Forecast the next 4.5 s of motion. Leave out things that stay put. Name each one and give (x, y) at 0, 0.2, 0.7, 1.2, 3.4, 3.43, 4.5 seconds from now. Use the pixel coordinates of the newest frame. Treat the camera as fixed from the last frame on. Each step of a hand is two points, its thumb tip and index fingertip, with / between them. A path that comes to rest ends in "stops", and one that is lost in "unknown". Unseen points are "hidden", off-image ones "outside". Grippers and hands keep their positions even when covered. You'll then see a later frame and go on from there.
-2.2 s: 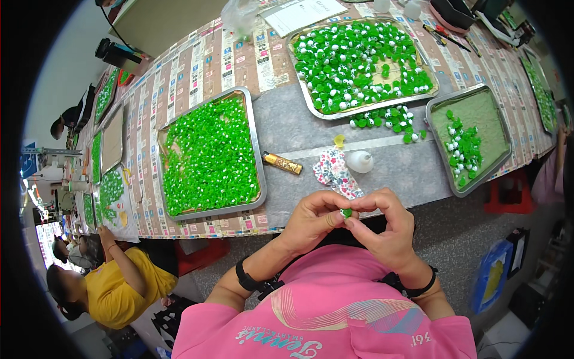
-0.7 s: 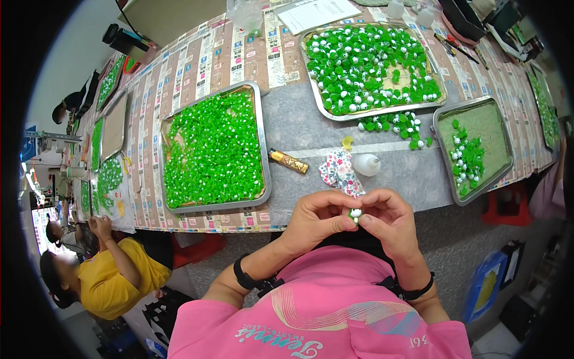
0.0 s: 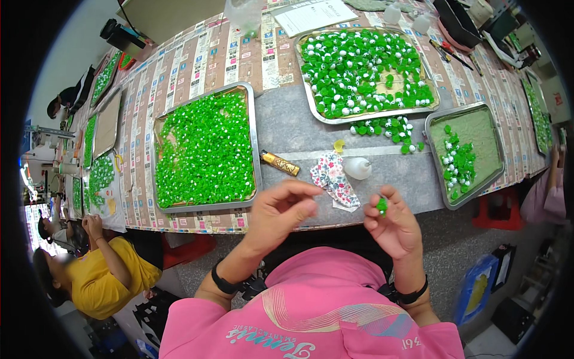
translucent plastic glue bottle: (357, 168) (357, 168) (357, 168) (357, 168) (382, 210) stops
green and white panda figurine: (382, 205) (431, 184) hidden hidden hidden hidden hidden
left hand: (314, 205)/(316, 190) (248, 177)/(246, 166) (210, 159)/(201, 143) (206, 150)/(202, 150) (316, 202)/(311, 191) stops
right hand: (393, 206)/(385, 190) (435, 184)/(436, 175) (468, 171)/(473, 161) (398, 181)/(397, 172) (367, 220)/(384, 199) stops

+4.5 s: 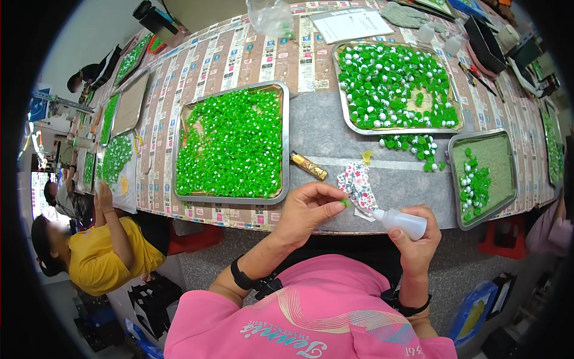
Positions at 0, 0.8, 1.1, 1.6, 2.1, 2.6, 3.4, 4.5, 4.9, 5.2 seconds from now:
translucent plastic glue bottle: (404, 223) (404, 221) (405, 221) (405, 225) (404, 224) (384, 182) stops
small green figurine body: (345, 203) (349, 204) (349, 204) (348, 205) (347, 207) (337, 205) (344, 211) (364, 224) (365, 225) (369, 225)
white panda head with green hat: hidden hidden hidden hidden hidden hidden (421, 180) (369, 227) (369, 228) (374, 226)
right hand: (388, 230)/(404, 214) (390, 226)/(405, 212) (391, 227)/(406, 212) (390, 232)/(405, 215) (388, 230)/(403, 216) (376, 192)/(386, 174) (423, 188)/(423, 178) (373, 234)/(375, 226) (374, 235)/(375, 226) (378, 233)/(380, 221)

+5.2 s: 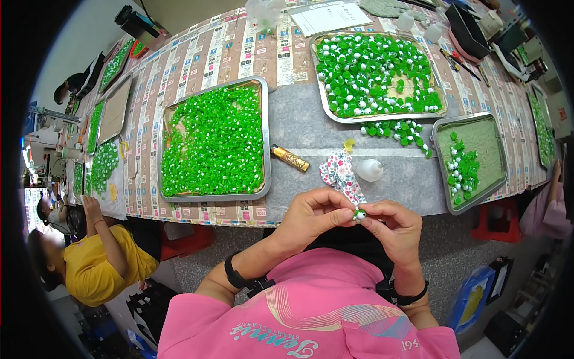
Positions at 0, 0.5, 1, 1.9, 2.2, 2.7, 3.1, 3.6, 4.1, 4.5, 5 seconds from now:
translucent plastic glue bottle: (369, 170) (369, 170) (369, 170) (369, 170) (369, 170) (369, 170) (369, 170) (369, 170) (369, 170) (374, 167) (389, 205)
left hand: (348, 213)/(350, 208) (348, 214)/(349, 209) (348, 213)/(356, 203) (346, 216)/(353, 206) (350, 220)/(355, 207) (354, 226)/(363, 207) (276, 171)/(275, 156) (224, 138)/(220, 124) (229, 135)/(225, 130) (274, 167)/(277, 155) (322, 195)/(323, 186)
right hand: (365, 222)/(366, 209) (363, 220)/(364, 215) (360, 212)/(362, 198) (360, 215)/(361, 204) (363, 219)/(361, 204) (365, 219)/(363, 200) (466, 178)/(474, 172) (475, 176)/(478, 169) (425, 183)/(427, 174) (366, 180)/(378, 154) (378, 214)/(391, 192)

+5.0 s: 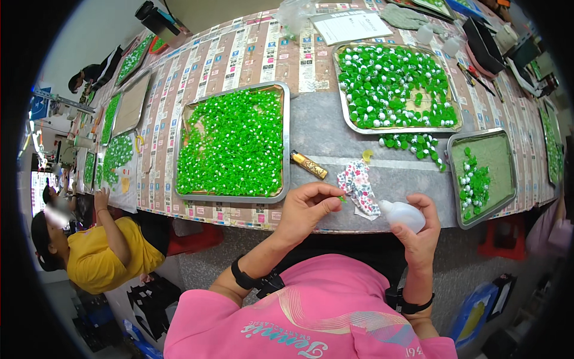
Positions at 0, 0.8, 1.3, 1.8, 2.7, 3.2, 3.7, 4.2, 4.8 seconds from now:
translucent plastic glue bottle: (403, 216) (397, 222) (398, 221) (397, 219) (396, 221) (391, 220) (396, 187) (390, 178) (390, 178)
right hand: (391, 224)/(405, 203) (381, 228)/(397, 212) (382, 228)/(397, 211) (382, 226)/(398, 210) (380, 226)/(395, 211) (377, 227)/(391, 213) (387, 196)/(398, 179) (420, 166)/(423, 150) (419, 173)/(421, 165)

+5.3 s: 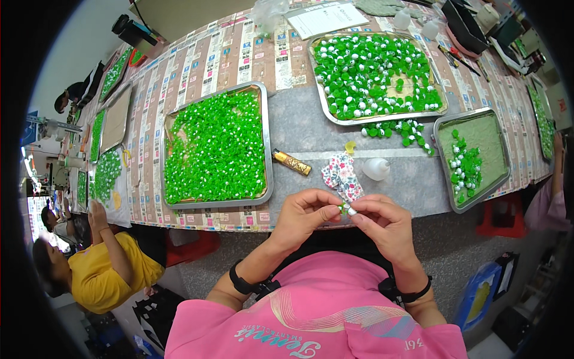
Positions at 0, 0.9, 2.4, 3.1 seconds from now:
small green figurine body: (342, 209) (346, 215) (349, 224) (338, 223)
left hand: (334, 209)/(338, 203) (341, 218)/(343, 214) (346, 219)/(346, 210) (331, 215)/(340, 207)

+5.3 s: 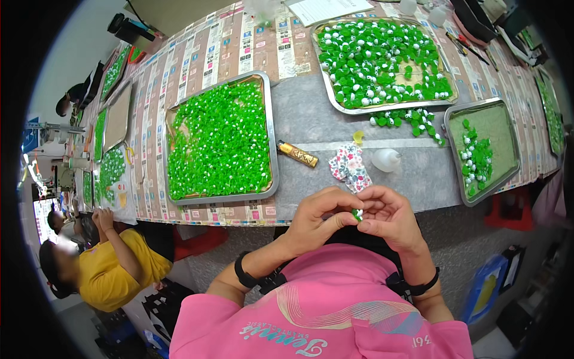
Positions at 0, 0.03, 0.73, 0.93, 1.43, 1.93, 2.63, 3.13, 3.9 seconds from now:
translucent plastic glue bottle: (386, 160) (386, 160) (386, 160) (386, 160) (386, 160) (386, 160) (386, 160) (391, 161) (395, 210)
white panda head with green hat: (358, 212) (358, 213) (359, 215) (387, 202) hidden hidden hidden hidden hidden
small green figurine body: hidden hidden hidden hidden hidden hidden hidden (314, 186) (334, 190)
left hand: (354, 219)/(358, 207) (354, 219)/(358, 208) (360, 228)/(361, 209) (356, 225)/(358, 200) (228, 154)/(221, 144) (234, 136)/(231, 129) (243, 149)/(244, 137) (306, 179)/(321, 181) (331, 194)/(337, 184)
right hand: (363, 226)/(359, 195) (363, 225)/(358, 195) (366, 222)/(357, 196) (387, 210)/(385, 193) (491, 165)/(496, 153) (464, 175)/(466, 163) (417, 179)/(425, 159) (383, 170)/(392, 149) (378, 219)/(397, 200)

